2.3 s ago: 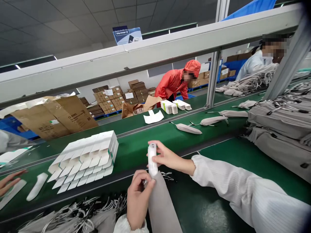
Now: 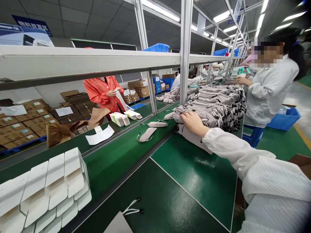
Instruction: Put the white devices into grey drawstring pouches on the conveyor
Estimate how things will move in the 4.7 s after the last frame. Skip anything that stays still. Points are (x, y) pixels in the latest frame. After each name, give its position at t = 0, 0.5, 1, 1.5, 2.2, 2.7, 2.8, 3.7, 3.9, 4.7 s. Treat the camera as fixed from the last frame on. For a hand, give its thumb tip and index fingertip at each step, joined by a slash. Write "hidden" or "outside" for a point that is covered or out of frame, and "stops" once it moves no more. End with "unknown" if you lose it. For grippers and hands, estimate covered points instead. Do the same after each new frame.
thick bundle of grey pouches: (184, 115) (183, 117) (157, 127) outside outside outside outside outside outside hidden
thin bundle of grey pouches: hidden hidden hidden hidden (194, 117) (170, 130) (168, 140) (165, 188) (164, 181) (139, 207)
right hand: (186, 120)/(181, 116) (182, 113)/(185, 114) (164, 120)/(158, 113) outside (194, 121)/(190, 118) (177, 130)/(174, 129) (173, 142)/(168, 139) (156, 185)/(156, 180) (155, 176)/(158, 176) (126, 200)/(118, 188)

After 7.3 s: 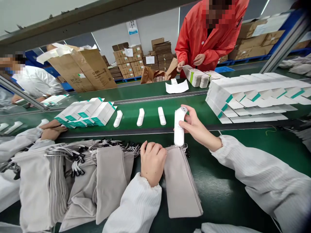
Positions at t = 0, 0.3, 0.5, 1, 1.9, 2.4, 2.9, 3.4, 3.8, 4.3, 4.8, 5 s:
white handheld device: (179, 126) (176, 133) (170, 140) hidden hidden hidden hidden hidden hidden hidden hidden hidden
grey drawstring pouch: (181, 182) (183, 186) (177, 186) (199, 131) (299, 91) stops
white handheld device: (162, 116) (162, 116) (162, 116) (162, 116) (185, 115) (176, 138) hidden hidden hidden hidden hidden hidden
grey drawstring pouch: hidden hidden hidden (186, 181) (187, 166) (185, 169) (215, 116) (231, 93) stops
white handheld device: (140, 117) (140, 117) (140, 117) (140, 117) (140, 117) (140, 117) (140, 117) (173, 111) (178, 119) (182, 122) (168, 137) hidden
grey drawstring pouch: hidden hidden hidden hidden hidden hidden (192, 174) (192, 174) (192, 174) (192, 174) (192, 184) (187, 181)
left hand: (163, 152)/(166, 155) (171, 156)/(172, 161) (167, 148)/(166, 152) (167, 148)/(165, 139) (173, 153)/(171, 158) (173, 144)/(169, 149) (168, 149)/(169, 142) (163, 152)/(168, 150) (167, 150)/(170, 156) (167, 150)/(170, 154) (166, 146)/(167, 149) (164, 143)/(163, 145)
right hand: (179, 122)/(182, 107) (176, 128)/(181, 109) (172, 136)/(168, 137) (229, 87)/(234, 89) (177, 117)/(183, 95) (173, 136)/(168, 137) (238, 80)/(238, 81) (181, 116)/(176, 107) (176, 121)/(184, 97) (180, 123)/(188, 100) (174, 136)/(168, 130) (175, 145)/(175, 149)

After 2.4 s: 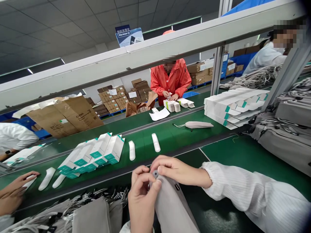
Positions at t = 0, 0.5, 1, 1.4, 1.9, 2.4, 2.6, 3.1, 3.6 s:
grey drawstring pouch: (171, 207) (178, 147) (180, 130) stops
white handheld device: (156, 142) (156, 142) (158, 139) (162, 148) (164, 152) (156, 170) hidden hidden hidden
grey drawstring pouch: hidden (176, 212) (176, 212) (176, 212) (176, 212) (177, 224) (172, 223) (187, 135) (190, 120)
white handheld device: (132, 150) (132, 150) (132, 150) (132, 150) (132, 150) (132, 150) (132, 150) (132, 150) (170, 133)
left hand: (158, 179)/(156, 186) (157, 185)/(157, 176) (156, 189)/(160, 186) (158, 187)/(163, 193) (158, 186)/(162, 191) (153, 183)/(155, 187) (151, 180)/(150, 183) (161, 187)/(164, 183) (158, 188)/(161, 192)
right hand: (156, 171)/(153, 173) (189, 114)/(188, 115) (167, 142)/(161, 135) (159, 152)/(162, 127) (162, 154)/(165, 131) (158, 170)/(152, 165) (160, 180)/(162, 185) (185, 116)/(185, 112) (174, 137)/(173, 130)

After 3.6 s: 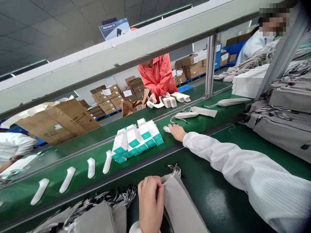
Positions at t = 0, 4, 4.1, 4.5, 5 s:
right hand: (171, 133)/(170, 126) outside outside (164, 148)/(162, 145) (164, 137)/(156, 128)

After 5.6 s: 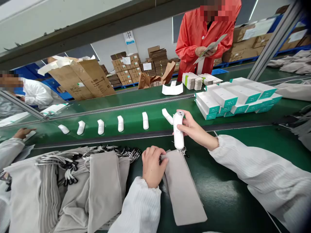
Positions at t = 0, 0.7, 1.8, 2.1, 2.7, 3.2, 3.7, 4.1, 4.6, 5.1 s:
grey drawstring pouch: (184, 186) (188, 188) outside stops
white handheld device: (168, 116) (168, 116) (187, 109) (182, 113) hidden hidden hidden hidden hidden hidden
grey drawstring pouch: hidden hidden (189, 183) (188, 183) (174, 167) (184, 152) (183, 156) (191, 153) (250, 87) outside
white handheld device: (145, 120) (145, 120) (145, 120) (145, 120) (145, 120) (145, 120) (145, 120) (145, 120) (145, 120) (215, 103)
grey drawstring pouch: hidden hidden hidden hidden hidden (210, 153) (210, 153) (210, 153) (209, 148) (216, 151)
left hand: (164, 159)/(166, 156) (168, 156)/(168, 159) (166, 154)/(170, 156) (170, 151)/(168, 155) (164, 144)/(161, 145) (142, 141)/(140, 143) (154, 137)/(152, 137) (161, 129)/(159, 127) (186, 136)/(177, 137) (188, 132)/(180, 135)
right hand: (176, 126)/(177, 112) (174, 133)/(176, 114) (193, 116)/(190, 109) (178, 117)/(185, 97) (173, 139)/(163, 138) (182, 121)/(186, 126) (181, 133)/(181, 136) (189, 121)/(190, 125) (272, 59)/(261, 61) (208, 116)/(208, 110)

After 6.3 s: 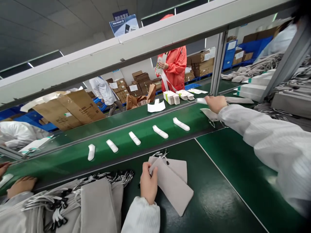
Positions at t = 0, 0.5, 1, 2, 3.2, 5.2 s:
white handheld device: (202, 101) (204, 134) (209, 196) (209, 196) (209, 196) hidden
white handheld device: (181, 124) (182, 121) (194, 154) (161, 137) hidden hidden
grey drawstring pouch: (172, 186) (166, 182) (165, 182) (165, 187) (207, 112) hidden
white handheld device: (160, 131) (160, 131) (160, 131) (160, 131) (189, 117) hidden
left hand: (157, 167)/(153, 170) (152, 160)/(150, 161) (153, 161)/(153, 161) (156, 160)/(154, 164) (151, 160)/(154, 162) (154, 159)/(152, 161)
right hand: (206, 105)/(207, 101) (188, 127)/(188, 121) (200, 165)/(198, 160) (160, 136)/(165, 117) (190, 116)/(187, 112) unknown

